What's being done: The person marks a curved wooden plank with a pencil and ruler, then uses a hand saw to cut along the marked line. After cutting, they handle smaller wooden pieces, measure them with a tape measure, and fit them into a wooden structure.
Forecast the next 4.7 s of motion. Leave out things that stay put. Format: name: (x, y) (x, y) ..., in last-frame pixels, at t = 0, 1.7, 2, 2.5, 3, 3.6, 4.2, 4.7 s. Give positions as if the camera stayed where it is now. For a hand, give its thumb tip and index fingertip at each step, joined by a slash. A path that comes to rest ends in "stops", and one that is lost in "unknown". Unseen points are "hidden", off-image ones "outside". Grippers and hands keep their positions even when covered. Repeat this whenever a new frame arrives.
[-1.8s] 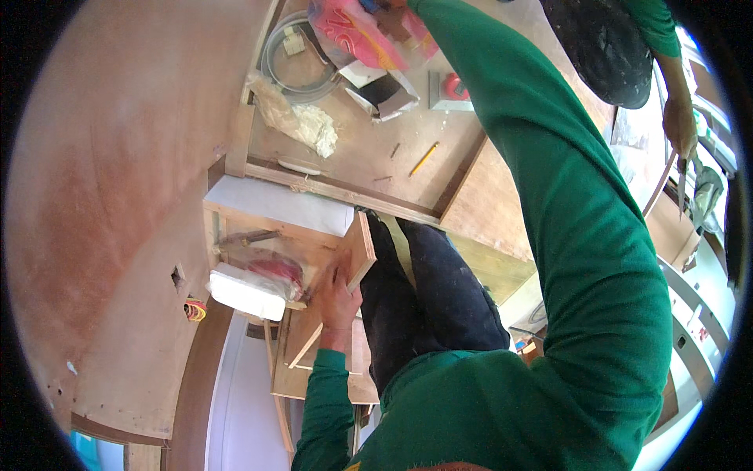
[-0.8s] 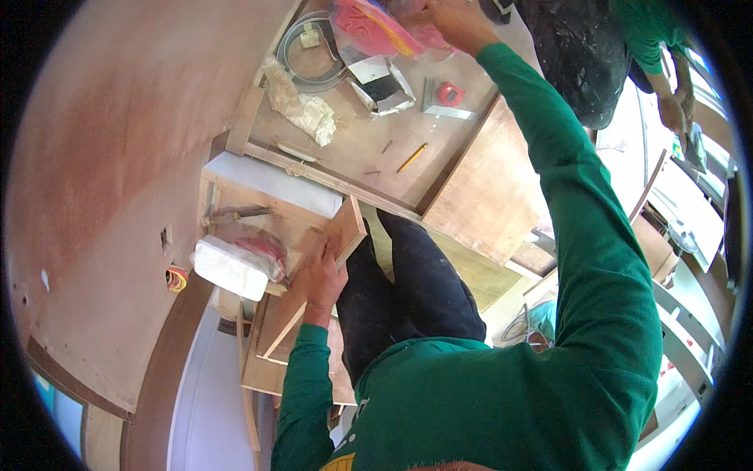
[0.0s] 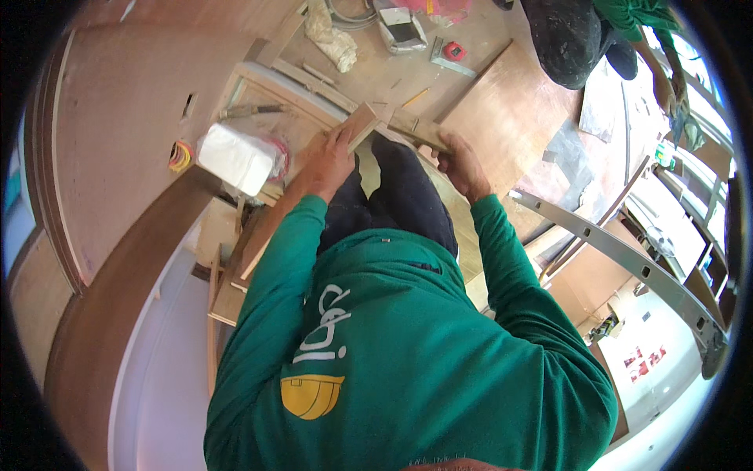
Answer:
long plywood plank: (300, 183) (286, 207) (286, 209) (293, 204) (293, 205) (292, 201) stops
wooden sanding block: (421, 132) (402, 196) (408, 150) (375, 134) (372, 128) (386, 151) (370, 126) (365, 122)
left hand: (352, 150)/(351, 124) (340, 161)/(336, 139) (344, 165)/(340, 136) (351, 171)/(347, 138) stops
right hand: (443, 135)/(435, 138) (408, 211)/(415, 190) (408, 159)/(407, 129) (368, 131)/(366, 118) (365, 123)/(364, 112) (375, 141)/(374, 127) (362, 120)/(361, 109) (359, 116)/(362, 108)

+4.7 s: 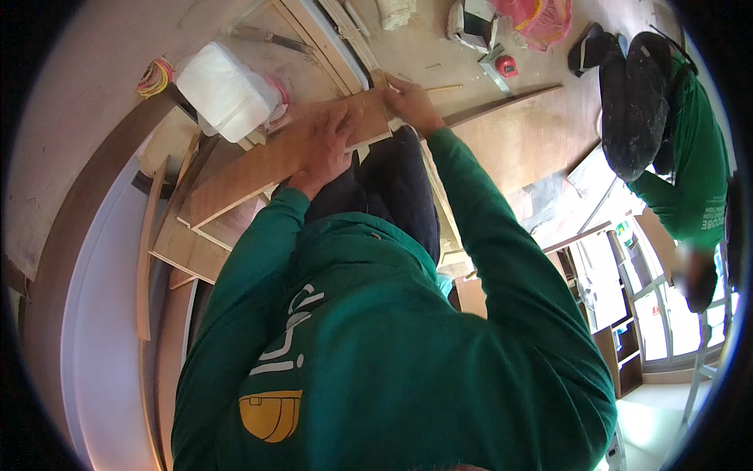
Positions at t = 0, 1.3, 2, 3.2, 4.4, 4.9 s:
wooden sanding block: (386, 97) (391, 115) (391, 119) (398, 138) (398, 142) (394, 127)
right hand: (383, 90)/(387, 78) (389, 109)/(390, 94) (390, 110)/(391, 96) (393, 120)/(390, 101) (397, 133)/(397, 112) (390, 117)/(392, 101)

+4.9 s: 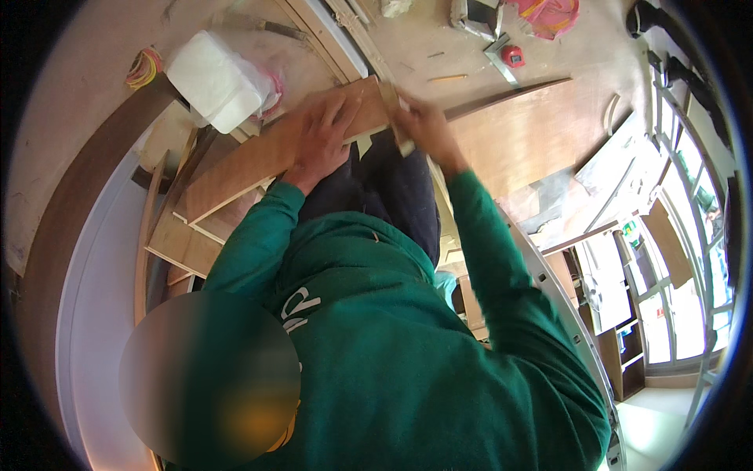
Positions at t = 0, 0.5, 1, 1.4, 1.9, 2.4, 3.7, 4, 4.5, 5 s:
long plywood plank: (279, 147) (275, 145) (240, 188) (122, 304) (268, 148) (259, 154) (271, 148) stops
wooden sanding block: (397, 118) (384, 72) (360, 117) (412, 129) (430, 115) (387, 112) (382, 87) (389, 115) (389, 117) (388, 109)
left hand: (345, 137)/(358, 98) (230, 166)/(214, 166) (198, 226)/(189, 216) (190, 318)/(174, 304) (283, 144)/(300, 117) (290, 144)/(298, 120) (348, 124)/(353, 90) stops
right hand: (393, 106)/(396, 90) (385, 70)/(393, 44) (358, 112)/(357, 88) (418, 126)/(413, 102) (438, 108)/(433, 88) (385, 106)/(387, 88) (379, 76)/(381, 62) (383, 102)/(386, 86) (385, 106)/(388, 90) (378, 86)/(382, 71)

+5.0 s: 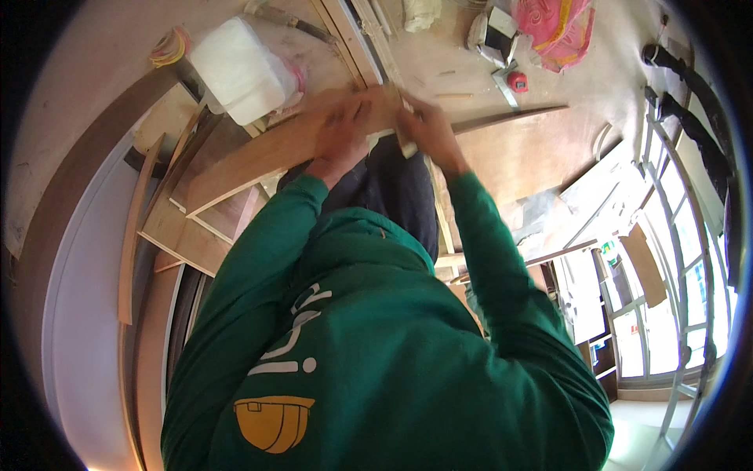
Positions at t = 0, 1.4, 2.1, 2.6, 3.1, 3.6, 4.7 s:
long plywood plank: (280, 146) (282, 146) (284, 140) (303, 118) (273, 145) stops
wooden sanding block: (401, 121) (402, 126) (436, 179) (427, 247) (427, 224) (411, 109) (393, 82)
left hand: (362, 133)/(368, 103) (363, 132)/(367, 100) (362, 124)/(359, 97) (361, 115)/(362, 91) (365, 123)/(363, 95) (367, 130)/(368, 103) (364, 129)/(368, 100)
right hand: (396, 99)/(399, 84) (400, 114)/(402, 102) (432, 195)/(443, 150) (413, 276)/(419, 264) (422, 241)/(432, 221) (412, 114)/(409, 127) (390, 69)/(383, 94)

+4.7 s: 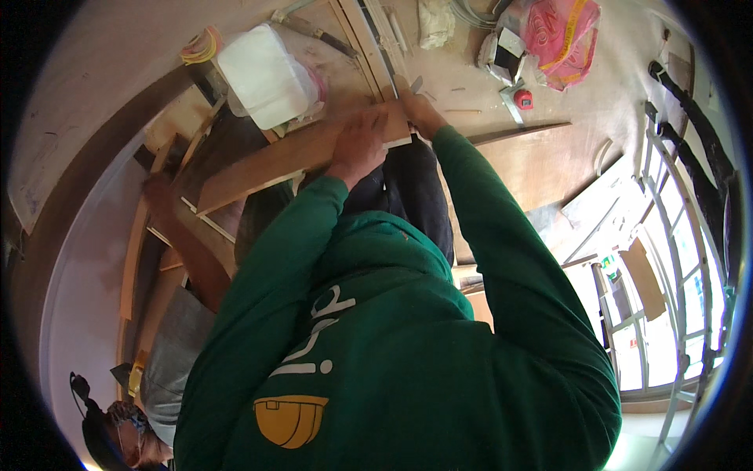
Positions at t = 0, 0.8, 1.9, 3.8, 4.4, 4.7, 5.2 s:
long plywood plank: (294, 153) (292, 156) (291, 157) hidden (642, 248) (666, 296) (561, 457)
wooden sanding block: (406, 97) (416, 136) (417, 136) hidden (508, 138) stops
right hand: (403, 84)/(397, 107) (415, 123)/(412, 154) (413, 124)/(414, 154) (519, 157)/(488, 136) (671, 300)/(678, 291) (677, 377)/(692, 365) unknown

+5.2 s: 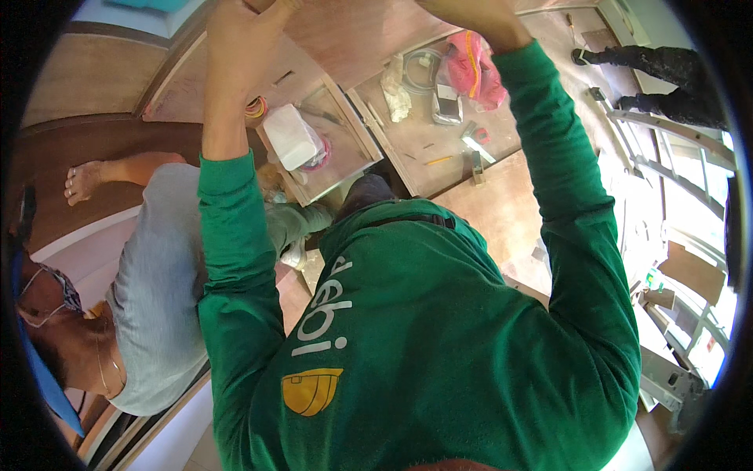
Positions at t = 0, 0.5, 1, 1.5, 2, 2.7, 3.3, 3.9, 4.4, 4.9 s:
long plywood plank: (347, 29) (289, 11) (276, 17) (282, 9) (287, 14) (293, 18) (295, 13) (293, 13) (278, 21) outside
wooden sanding block: (476, 166) (476, 166) (476, 166) (476, 166) (476, 166) (476, 166) (476, 166) (476, 166) (478, 170) (462, 216)
left hand: (306, 24)/outside (284, 5)/(258, 1) (253, 8)/(236, 2) outside outside outside outside outside outside/(206, 5) outside
right hand: outside outside outside outside (452, 253)/(456, 257) (445, 242)/(441, 243) (422, 258)/(419, 259) (465, 211)/(475, 216) (464, 178)/(478, 180) (453, 221)/(451, 223)

